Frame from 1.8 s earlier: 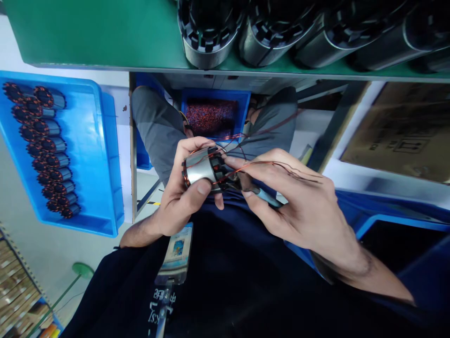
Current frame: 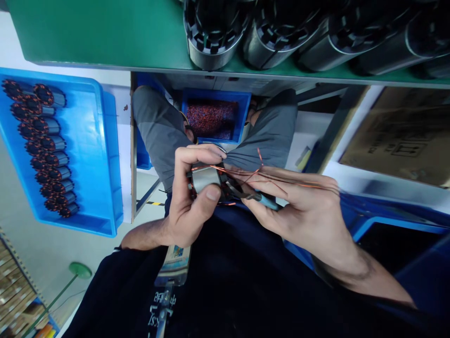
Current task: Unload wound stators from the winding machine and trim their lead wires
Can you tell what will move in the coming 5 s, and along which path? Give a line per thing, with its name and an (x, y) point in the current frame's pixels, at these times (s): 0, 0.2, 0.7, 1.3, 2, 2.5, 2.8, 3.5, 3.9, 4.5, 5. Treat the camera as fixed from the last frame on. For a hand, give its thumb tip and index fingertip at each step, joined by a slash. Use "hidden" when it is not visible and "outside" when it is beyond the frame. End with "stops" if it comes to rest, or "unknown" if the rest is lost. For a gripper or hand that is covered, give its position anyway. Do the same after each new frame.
copper-wound stator: (209, 182) (202, 175) (211, 177) (215, 180) (209, 179) (225, 166) (218, 167) (58, 137) (55, 124) hidden hidden
wire cutters with light blue handles: (252, 194) (260, 180) (256, 184) (255, 185) (253, 174) (278, 175) (272, 179) (230, 178) (217, 178) hidden hidden
left hand: (211, 202)/(216, 160) (204, 188)/(204, 155) (209, 176)/(207, 161) (204, 161)/(211, 165) (204, 164)/(202, 168) (234, 226)/(211, 146) (239, 204)/(225, 141) (70, 139)/(52, 125) (63, 126)/(44, 112) (213, 119)/(213, 114) (218, 128)/(217, 122)
right hand: (241, 188)/(225, 182) (244, 179)/(226, 158) (244, 186)/(226, 152) (241, 184)/(222, 157) (239, 177)/(221, 158) (221, 201)/(233, 188) (216, 199)/(230, 191) unknown

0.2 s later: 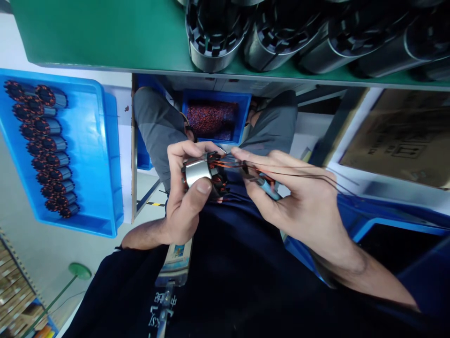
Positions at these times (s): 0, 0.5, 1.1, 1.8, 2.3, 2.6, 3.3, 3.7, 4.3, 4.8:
copper-wound stator: (202, 176) (212, 177) (215, 180) (210, 180) (226, 167) (219, 168) (59, 138) (56, 124) hidden hidden
wire cutters with light blue handles: (260, 180) (256, 185) (255, 186) (253, 175) (278, 175) (272, 180) (231, 179) (217, 179) hidden hidden
left hand: (205, 188)/(205, 156) (210, 177)/(208, 162) (204, 162)/(211, 166) (205, 165)/(203, 168) (235, 226)/(212, 147) (240, 205)/(226, 142) (71, 140)/(53, 125) (64, 126)/(45, 113) (214, 120)/(213, 115) (218, 129)/(218, 122)
right hand: (244, 180)/(226, 159) (245, 187)/(227, 153) (242, 185)/(223, 158) (239, 178)/(222, 158) (221, 201)/(233, 188) (216, 200)/(231, 191) unknown

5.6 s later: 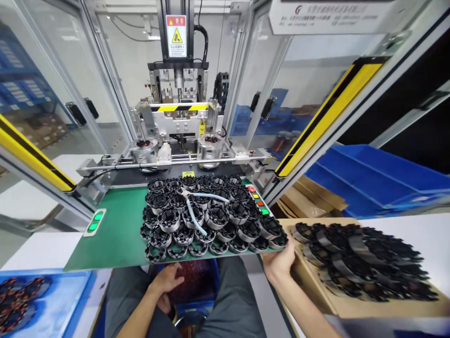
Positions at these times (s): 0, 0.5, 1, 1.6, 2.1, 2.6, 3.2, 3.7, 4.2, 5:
right hand: (282, 232)/(271, 237) (280, 233)/(272, 236) (280, 234)/(273, 233) (281, 232)/(275, 232) (281, 231)/(276, 228) (280, 231)/(273, 226) (280, 232)/(275, 231) (280, 233)/(275, 231) (281, 231)/(274, 227) (280, 236)/(277, 235)

